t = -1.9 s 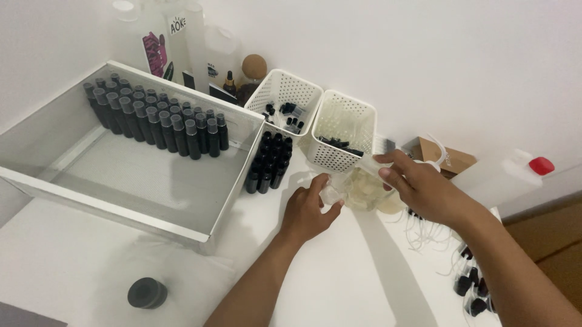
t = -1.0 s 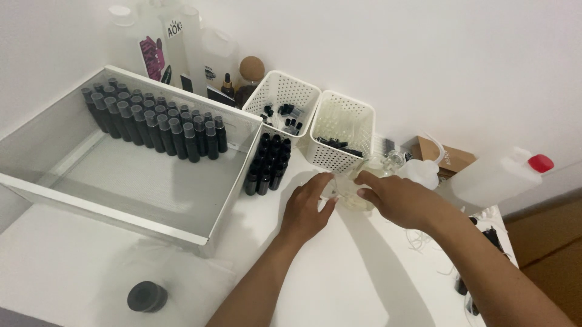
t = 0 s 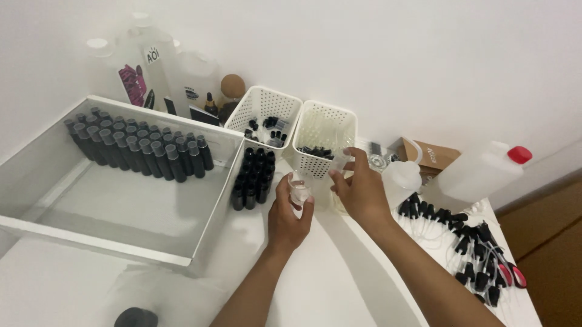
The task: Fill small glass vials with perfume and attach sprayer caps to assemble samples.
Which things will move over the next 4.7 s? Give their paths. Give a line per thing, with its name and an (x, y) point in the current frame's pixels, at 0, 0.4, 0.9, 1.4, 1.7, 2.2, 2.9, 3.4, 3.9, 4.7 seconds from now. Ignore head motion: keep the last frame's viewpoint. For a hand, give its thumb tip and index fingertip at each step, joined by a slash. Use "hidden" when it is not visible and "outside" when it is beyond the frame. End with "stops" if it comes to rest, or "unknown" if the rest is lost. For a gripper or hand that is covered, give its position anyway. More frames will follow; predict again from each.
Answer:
small clear beaker: (299, 190) (305, 192) (325, 198) (360, 181) (364, 182) (342, 191) (355, 178) (370, 181) (384, 133) (348, 123)
black glass vial: hidden hidden hidden hidden hidden hidden (296, 189) (312, 152) (318, 151) (316, 148)
left hand: (310, 200)/(290, 174) (315, 203)/(295, 177) (325, 218)/(314, 188) (266, 187)/(264, 178) (257, 193)/(251, 188) (284, 206)/(281, 206) (302, 191)/(301, 179) (320, 159)/(311, 143) (321, 159)/(317, 138) (320, 154)/(318, 131)
right hand: (331, 173)/(347, 153) (347, 170)/(365, 148) (317, 208)/(332, 183) (356, 190)/(368, 163) (360, 190)/(370, 163) (339, 202)/(344, 173) (349, 192)/(357, 162) (365, 192)/(370, 160) (385, 149)/(393, 113) (346, 137)/(350, 106)

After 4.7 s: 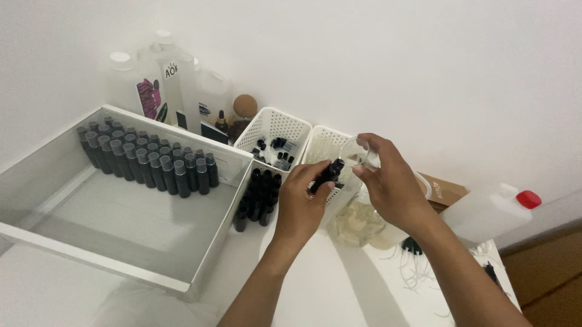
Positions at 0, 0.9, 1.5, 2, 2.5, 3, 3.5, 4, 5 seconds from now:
small clear beaker: (360, 154) (344, 153) (338, 153) (334, 151) (332, 151) (332, 151) (331, 151) (329, 151) (325, 152)
left hand: (329, 183)/(329, 160) (319, 178)/(319, 157) (319, 177)/(318, 157) (318, 177)/(318, 156) (317, 179)/(318, 158) stops
right hand: (358, 168)/(364, 138) (348, 164)/(344, 133) (345, 164)/(339, 135) (345, 163)/(338, 136) (344, 163)/(337, 135) (344, 163)/(336, 136) (344, 162)/(336, 135) (343, 163)/(334, 136) (341, 165)/(328, 140)

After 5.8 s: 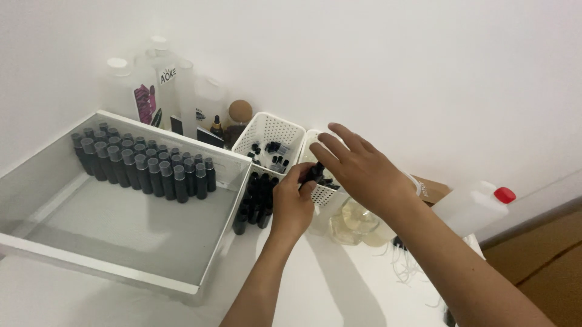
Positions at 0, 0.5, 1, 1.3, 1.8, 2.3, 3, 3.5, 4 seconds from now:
small clear beaker: (343, 197) (355, 224) (385, 276) stops
black glass vial: (312, 175) (301, 164) (301, 166) (295, 166) (296, 165) (305, 167) (318, 175) (332, 180) (328, 178)
black sprayer cap with tube: hidden hidden hidden (454, 251) (448, 257) (502, 218) (423, 177) (367, 167) (364, 166)
left hand: (313, 180)/(313, 163) (303, 173)/(298, 155) (304, 175)/(297, 156) (298, 172)/(289, 155) (299, 173)/(291, 156) (307, 177)/(302, 158) (323, 181)/(322, 162) (337, 185)/(335, 167) (328, 180)/(334, 165)
right hand: (353, 169)/(314, 146) (344, 242)/(356, 206) (375, 298)/(385, 257) (462, 260)/(459, 252) (441, 262)/(447, 251) (494, 231)/(504, 204) (408, 172)/(415, 168) (361, 175)/(364, 165) (361, 171)/(357, 160)

